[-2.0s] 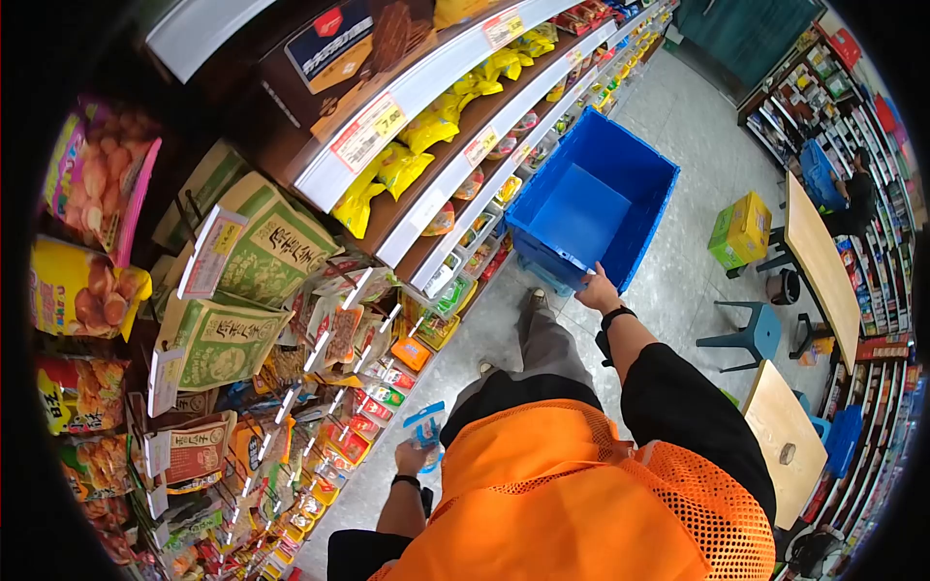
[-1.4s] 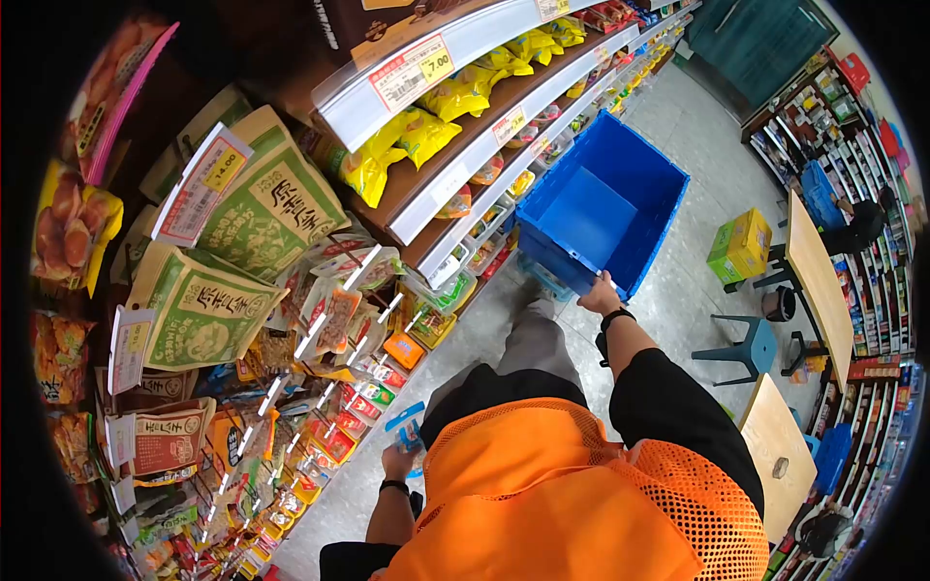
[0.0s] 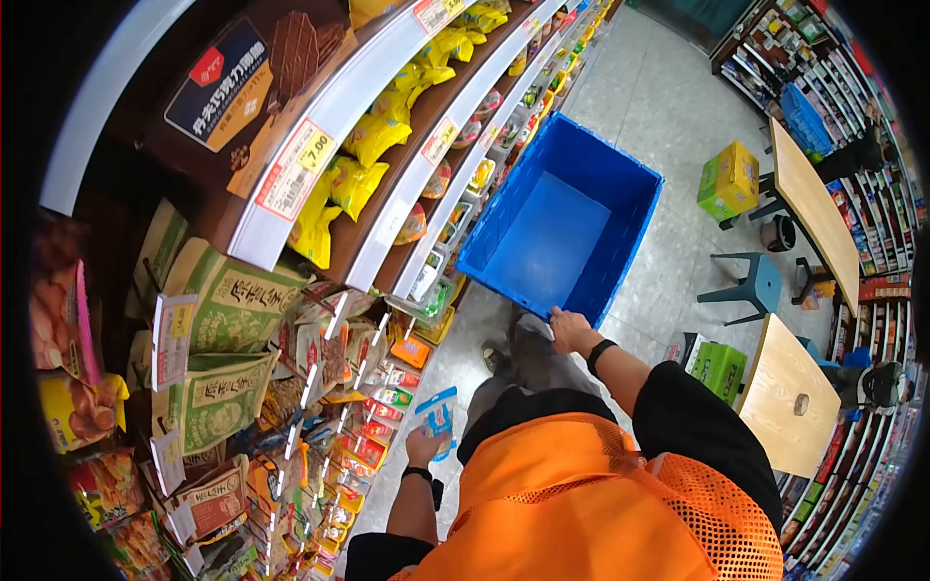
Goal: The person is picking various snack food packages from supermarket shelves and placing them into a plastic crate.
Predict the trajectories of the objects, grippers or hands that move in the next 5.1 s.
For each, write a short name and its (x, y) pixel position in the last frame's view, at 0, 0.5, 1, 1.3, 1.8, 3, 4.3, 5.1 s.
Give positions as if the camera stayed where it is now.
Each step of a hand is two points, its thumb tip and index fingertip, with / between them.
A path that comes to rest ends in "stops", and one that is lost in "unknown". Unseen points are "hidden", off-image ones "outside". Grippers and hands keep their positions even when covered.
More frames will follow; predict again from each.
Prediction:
blue plastic crate: (559, 222) (563, 231) (564, 232) (561, 230) (545, 240) stops
small blue snack packet: (437, 417) (441, 421) (447, 423) (445, 426) (444, 410) (529, 321) (487, 266) hidden
left hand: (447, 436)/(433, 432) (448, 431)/(435, 427) (454, 437)/(438, 432) (452, 438)/(438, 435) (454, 426)/(441, 422) (537, 318)/(519, 280) (480, 438)/(462, 428) (417, 476)/(402, 460)
right hand: (560, 341)/(560, 329) (574, 344)/(577, 331) (563, 324)/(554, 304) (561, 327)/(548, 313) (541, 341)/(529, 331) (579, 295)/(568, 289) (499, 291)/(500, 284) (452, 371)/(451, 368)

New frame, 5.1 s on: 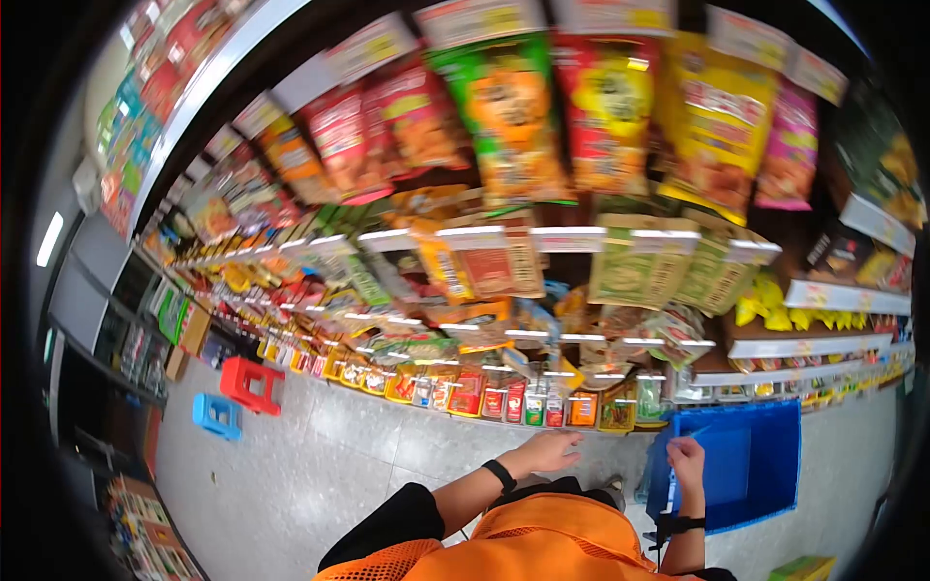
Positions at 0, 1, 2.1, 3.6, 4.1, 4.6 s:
bright green sunflower seed bag: hidden (359, 267) (354, 264) (369, 368) (592, 433) (745, 461)
left hand: (577, 455)/(581, 437) (309, 275)/(297, 270) (328, 286)/(323, 283) (358, 372)/(363, 364) (576, 431)/(586, 415) (638, 443)/(642, 428)
right hand: (669, 443)/(670, 441) (384, 366)/(386, 359) (350, 290)/(372, 262) (398, 353)/(421, 349) (617, 447)/(627, 449) (745, 464)/(743, 471)

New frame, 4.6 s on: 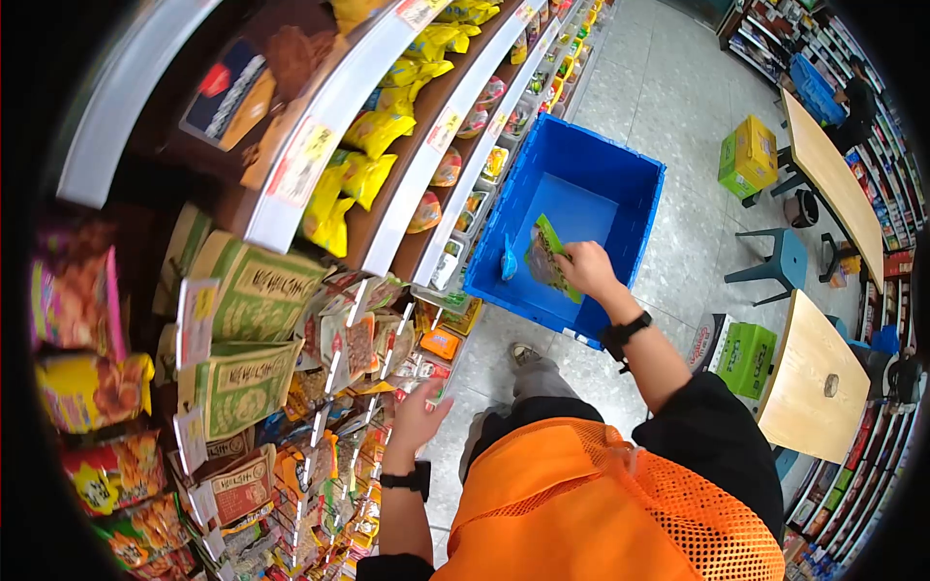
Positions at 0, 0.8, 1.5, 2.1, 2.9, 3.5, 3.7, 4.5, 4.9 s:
bright green sunflower seed bag: (552, 259) (518, 271) stops
clear and tan bag of dark seeds: (248, 552) (248, 552) (248, 552) (248, 552) (264, 576) (327, 553) (360, 476) (553, 275) (541, 283)
left hand: (451, 399)/(440, 380) (451, 460)/(437, 450) (433, 460)/(419, 446) (306, 549)/(298, 548) (278, 574)/(279, 579) (342, 554)/(338, 556) (365, 492)/(361, 486) (482, 392)/(467, 373) (461, 437)/(444, 425)
right hand: (558, 256)/(565, 258) (513, 266)/(524, 268) (522, 273)/(530, 281) (345, 532)/(347, 521) (248, 568)/(247, 565) (320, 542)/(324, 536) (378, 470)/(401, 460) (553, 270)/(560, 275) (536, 277)/(544, 286)

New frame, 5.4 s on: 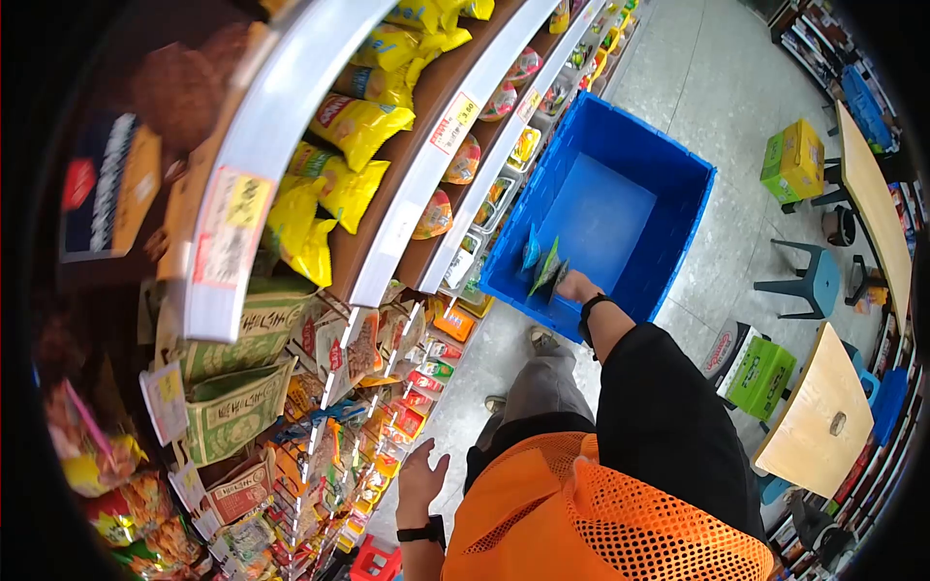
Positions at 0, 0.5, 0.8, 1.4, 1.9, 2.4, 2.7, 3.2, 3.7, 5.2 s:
yellow sunflower seed bag: (236, 511) (236, 511) (236, 511) (236, 513) (254, 550) (255, 557) (288, 543) (417, 479) (590, 291) (574, 286)
left hand: (447, 454)/(431, 438) (395, 472)/(387, 459) (302, 519)/(299, 516) (255, 510)/(237, 503) (275, 552)/(260, 544) (282, 562)/(267, 549) (315, 547)/(293, 529) (420, 470)/(409, 449) (473, 420)/(461, 390) (376, 482)/(361, 468)
right hand: (555, 283)/(562, 282) (526, 333)/(534, 324) (380, 475)/(381, 469) (260, 523)/(245, 505) (266, 547)/(267, 543) (273, 552)/(278, 551) (300, 535)/(306, 531) (416, 473)/(438, 466) (593, 277)/(600, 286) (492, 370)/(517, 358)

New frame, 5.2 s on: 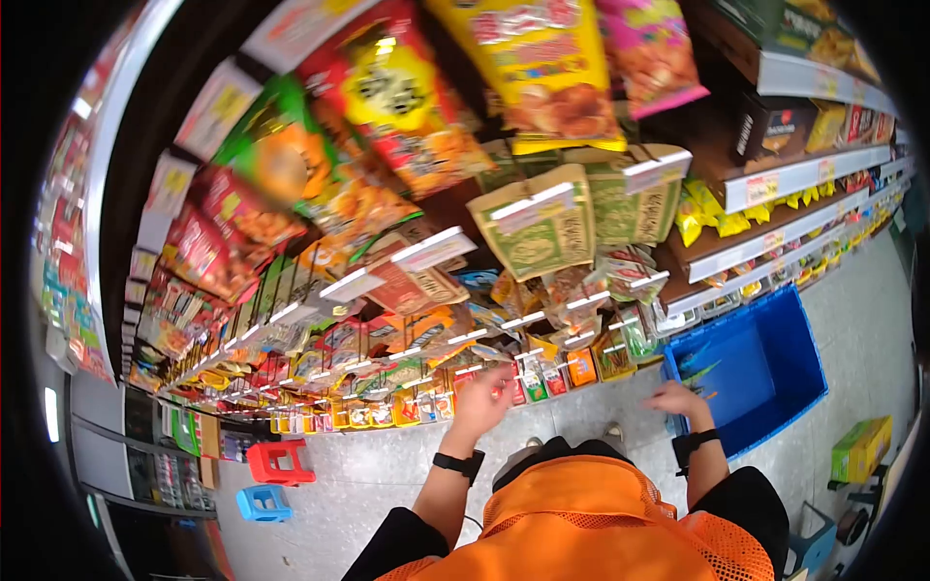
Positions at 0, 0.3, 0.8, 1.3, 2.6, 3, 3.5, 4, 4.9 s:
red and tan paper seed bag: (411, 276) (411, 276) (401, 301) (431, 353) (709, 417) (696, 409) hidden hidden hidden
green and tan paper seed bag: (538, 224) (538, 224) (538, 224) (538, 224) (538, 224) (538, 224) (538, 224) (529, 223) (631, 318)
left hand: (526, 393)/(522, 374) (395, 345)/(379, 331) (405, 327)/(403, 306) (421, 387)/(421, 360) (589, 436)/(588, 418) (582, 447)/(579, 431) (534, 348)/(525, 334) (520, 265)/(504, 237) (587, 355)/(590, 337)
right hand: (652, 393)/(665, 401) (489, 360)/(491, 329) (429, 311)/(431, 290) (453, 373)/(455, 354) (718, 409)/(716, 415) (700, 401)/(698, 407) (701, 386)/(707, 397) (574, 257)/(592, 214) (668, 330)/(685, 347)

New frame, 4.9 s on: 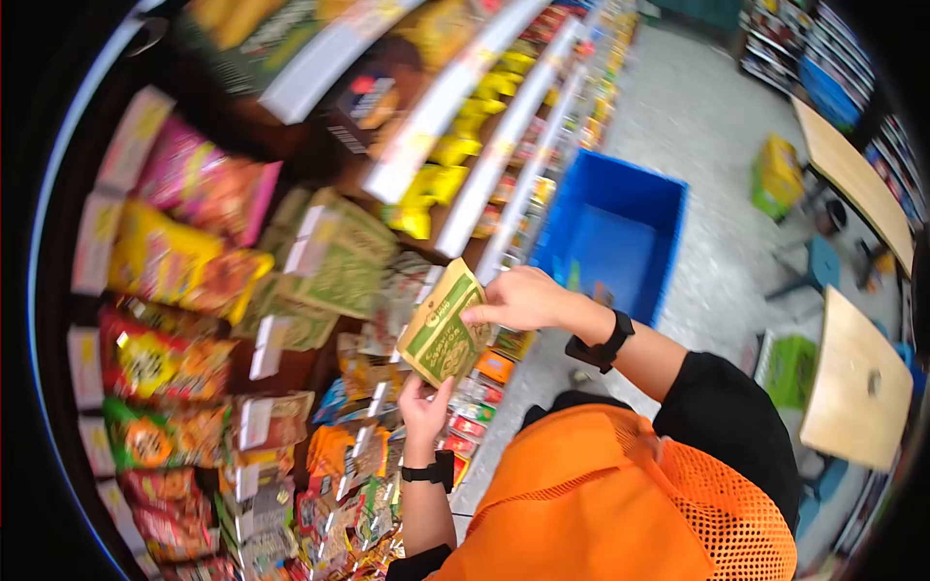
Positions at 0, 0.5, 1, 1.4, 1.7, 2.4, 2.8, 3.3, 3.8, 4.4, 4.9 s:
green and tan paper seed bag: (446, 325) (632, 273) (639, 306) (626, 328) (624, 318) hidden hidden hidden hidden (627, 323) (627, 323)
green and tan paper seed bag: (341, 257) (341, 257) (341, 257) (341, 257) (341, 257) (363, 254) (383, 270) (456, 299) (633, 266) (645, 308) (632, 321)
left hand: (449, 375)/(439, 361) (596, 318)/(588, 286) (532, 389)/(522, 380) (533, 416)/(522, 408) (526, 409)/(516, 401) (373, 281)/(346, 274) (380, 299)/(374, 292) (457, 330)/(455, 318) (607, 301)/(605, 265) (516, 396)/(505, 385) (514, 418)/(501, 410)
right hand: (467, 311)/(506, 307) (655, 259)/(648, 277) (635, 292)/(641, 299) (623, 320)/(627, 324) (615, 314)/(623, 317) (529, 314)/(534, 307) (446, 257)/(448, 231) (484, 267)/(477, 262) (657, 239)/(649, 255) (639, 297)/(645, 292) (628, 316)/(632, 315)

